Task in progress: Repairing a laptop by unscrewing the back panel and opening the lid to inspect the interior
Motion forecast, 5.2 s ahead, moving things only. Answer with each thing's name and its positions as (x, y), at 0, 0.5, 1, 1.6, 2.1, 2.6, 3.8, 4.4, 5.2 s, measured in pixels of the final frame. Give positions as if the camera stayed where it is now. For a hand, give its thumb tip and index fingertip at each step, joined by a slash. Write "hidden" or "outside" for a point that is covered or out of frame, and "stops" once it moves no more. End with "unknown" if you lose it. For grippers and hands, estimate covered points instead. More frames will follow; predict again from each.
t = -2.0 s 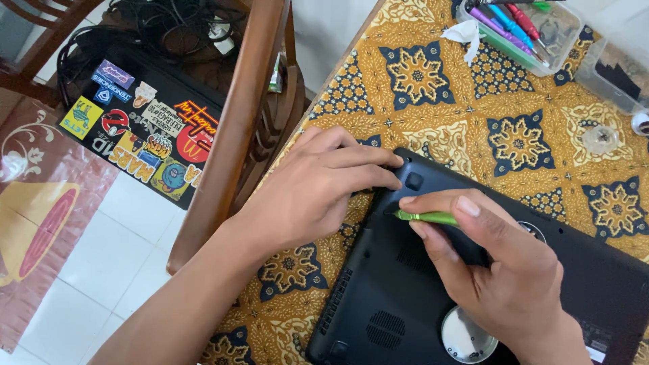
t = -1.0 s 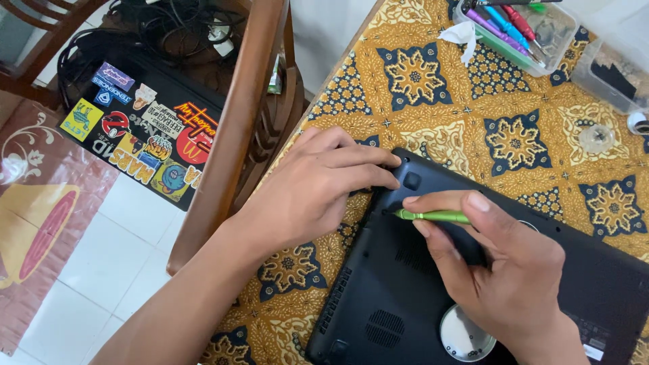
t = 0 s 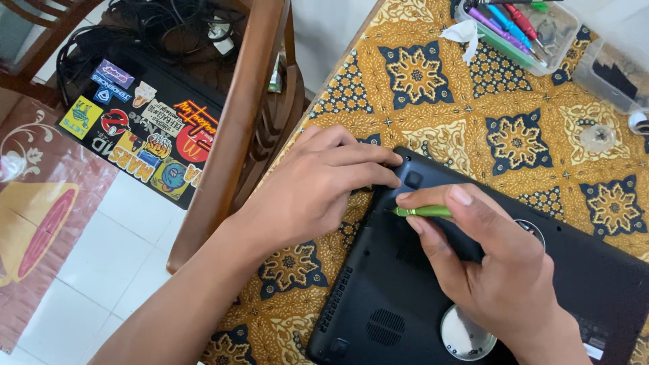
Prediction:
green screwdriver: (428, 212) (421, 221) (422, 227) (447, 223) (583, 194) (571, 220) (571, 218) (575, 222) (442, 216)
left hand: (341, 180)/(397, 180) (342, 181)/(396, 181) (345, 179)/(395, 181) (392, 221)/(392, 202) (369, 188)/(370, 174) (391, 200)/(398, 196) (382, 210)/(388, 206) (376, 210)/(387, 209) (390, 265)/(409, 179)
right hand: (423, 228)/(446, 191) (418, 234)/(434, 210) (420, 238)/(439, 219) (435, 234)/(479, 212) (590, 227)/(578, 183) (589, 225)/(586, 205) (564, 216)/(559, 196) (554, 221)/(554, 201) (431, 233)/(466, 192)

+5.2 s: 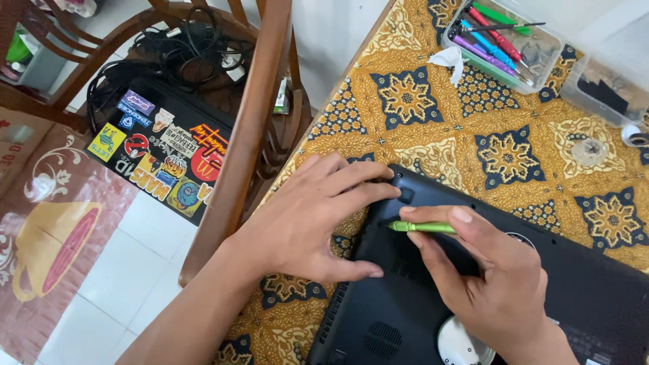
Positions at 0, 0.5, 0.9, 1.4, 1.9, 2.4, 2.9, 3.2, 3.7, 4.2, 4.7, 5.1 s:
green screwdriver: (428, 227) (395, 233) (397, 236) (400, 238) (410, 234) (409, 231) (410, 233) (407, 235) (402, 235) (405, 235) (408, 228) (393, 239)
left hand: (383, 275)/(398, 193) (383, 278)/(400, 198) (380, 272)/(398, 197) (375, 254)/(391, 192) (379, 269)/(392, 184) stops
right hand: (421, 244)/(446, 204) (403, 253)/(409, 238) (387, 254)/(391, 237) (388, 248)/(410, 224) (406, 241)/(425, 218) (398, 241)/(416, 214) (394, 240)/(423, 227) (395, 242)/(417, 232) (390, 249)/(414, 221) (401, 247)/(408, 222) (387, 239)/(411, 224) (386, 246)/(402, 233)

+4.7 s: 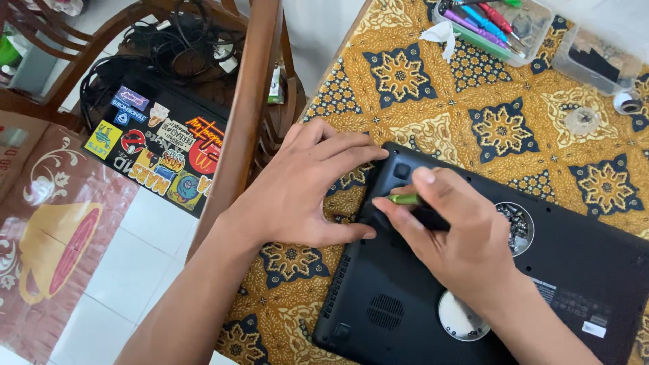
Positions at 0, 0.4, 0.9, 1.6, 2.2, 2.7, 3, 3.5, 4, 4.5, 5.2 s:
green screwdriver: (405, 199) (390, 209) (521, 183) (589, 212) outside outside outside outside outside (641, 338) (637, 336)
round metal tin of screws: (509, 229) (509, 229) (509, 229) (519, 239) (614, 330) outside (643, 344) (607, 338) (594, 347) (585, 351) (584, 342)
round blue MEN tin lid with silver inside: (465, 313) (465, 313) (465, 313) (465, 313) (478, 309) (533, 323) (542, 320) (536, 322) (579, 345) (583, 340) (619, 357)
left hand: (374, 237)/(384, 151) (375, 239)/(384, 154) (374, 244)/(385, 157) outside/(480, 273) (484, 354)/(515, 295) outside/(591, 317) (546, 363)/(603, 316) outside/(575, 304) outside/(635, 331) outside/(640, 342) outside
right hand: (384, 211)/(407, 194) (384, 218)/(398, 199) (470, 186)/(465, 175) (502, 270)/(526, 210) (582, 359)/(627, 306) outside outside/(645, 319) outside/(614, 307) outside/(605, 313) (549, 364)/(595, 313) (552, 362)/(593, 315)

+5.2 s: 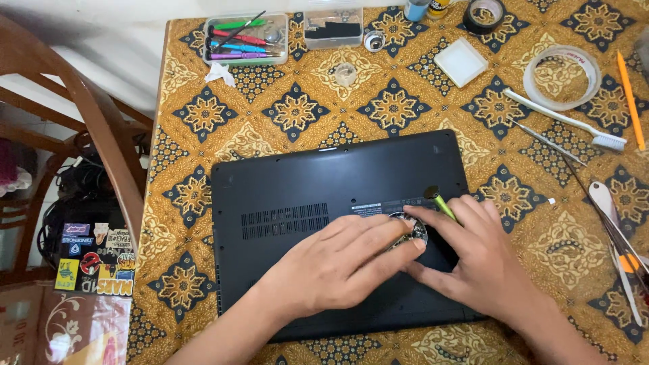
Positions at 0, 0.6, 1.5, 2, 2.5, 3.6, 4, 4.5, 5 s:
green screwdriver: (444, 207) (451, 210) (467, 244) (462, 267) (472, 277) (438, 258) (461, 254) (460, 247) (424, 238)
round metal tin of screws: (408, 233) (408, 236) (402, 251) (402, 254) (399, 252) (400, 257) (403, 251) (403, 247) (398, 243)
round blue MEN tin lid with silver inside: (398, 231) (401, 235) (405, 239) (404, 245) (409, 246) (399, 242) (403, 247) (403, 244) (398, 237)
left hand: (388, 262)/(417, 245) (386, 261)/(410, 242) (391, 279)/(396, 210) (387, 263)/(406, 216) (384, 266)/(399, 216) (385, 280)/(391, 217) (400, 274)/(411, 221) (403, 277)/(408, 229) (363, 256)/(367, 205)
right hand: (405, 261)/(409, 209) (401, 264)/(411, 209) (430, 245)/(421, 229) (418, 240)/(421, 240) (428, 244)/(421, 233) (435, 248)/(417, 237) (424, 263)/(425, 239) (421, 268)/(422, 243) (398, 265)/(413, 241)

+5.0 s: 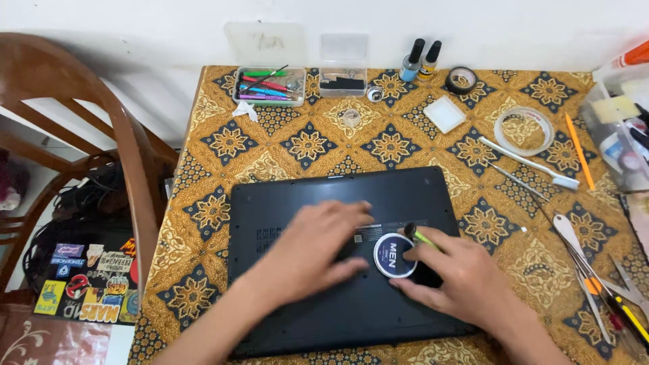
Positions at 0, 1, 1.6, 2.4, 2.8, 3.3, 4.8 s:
black Lenovo laptop: (347, 260) (347, 260) (349, 258) (346, 250) (374, 252) (381, 274) (368, 299)
green screwdriver: (423, 238) (519, 130) (522, 213) stops
round metal tin of screws: (396, 260) (450, 117) stops
round blue MEN tin lid with silver inside: (396, 254) (452, 109) stops
left hand: (367, 267)/(371, 222) (294, 203)/(267, 179) (262, 207)/(222, 188) (212, 202)/(166, 193) (141, 287)/(122, 224) (152, 335)/(147, 268) (192, 363)/(147, 333)
right hand: (396, 280)/(409, 258) (472, 156)/(495, 151) (422, 221)/(448, 213) (477, 213)/(492, 191) (584, 254)/(584, 206) (630, 340)/(550, 258) unknown

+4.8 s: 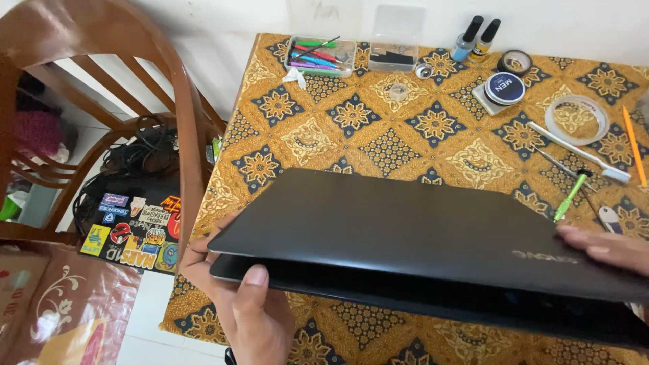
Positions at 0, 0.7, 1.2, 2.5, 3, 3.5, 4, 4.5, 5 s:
black Lenovo laptop: (416, 243) (389, 259) (388, 260) (387, 258) (396, 247) (389, 264) (394, 260) (394, 259) (388, 256)
left hand: (257, 270)/(214, 245) (268, 309)/(238, 269) (265, 313)/(250, 253) (278, 311)/(269, 252) (334, 244)/(312, 213) (367, 225)/(344, 197) (411, 229)/(395, 190) (498, 319)/(516, 242) (495, 322)/(515, 223)

